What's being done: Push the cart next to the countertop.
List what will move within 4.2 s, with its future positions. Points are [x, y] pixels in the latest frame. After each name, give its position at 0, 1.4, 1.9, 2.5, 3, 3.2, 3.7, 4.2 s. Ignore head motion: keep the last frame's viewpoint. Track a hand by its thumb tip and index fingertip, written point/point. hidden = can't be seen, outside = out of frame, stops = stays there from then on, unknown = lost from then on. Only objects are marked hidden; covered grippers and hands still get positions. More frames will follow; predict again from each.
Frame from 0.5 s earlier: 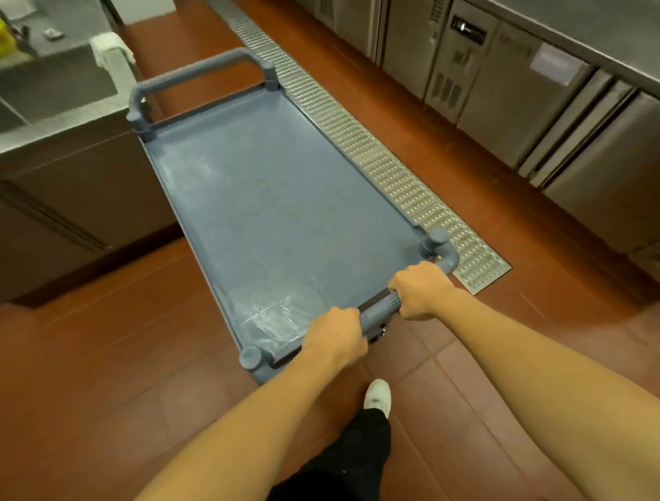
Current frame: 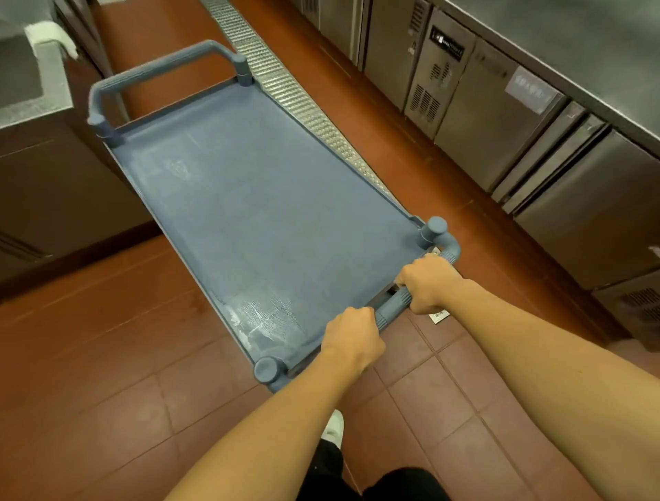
gray-blue plastic utility cart: [263, 212] [507, 80] [528, 78] [562, 84] [622, 94] [637, 97] [645, 93] [655, 91]
left hand: [369, 333]/[368, 325] [558, 176]/[548, 174] [580, 172]/[566, 173] [612, 172]/[596, 174] outside/[648, 193] outside outside outside
right hand: [414, 300]/[417, 294] [585, 161]/[586, 158] [601, 156]/[589, 156] [633, 154]/[626, 154] outside outside outside outside

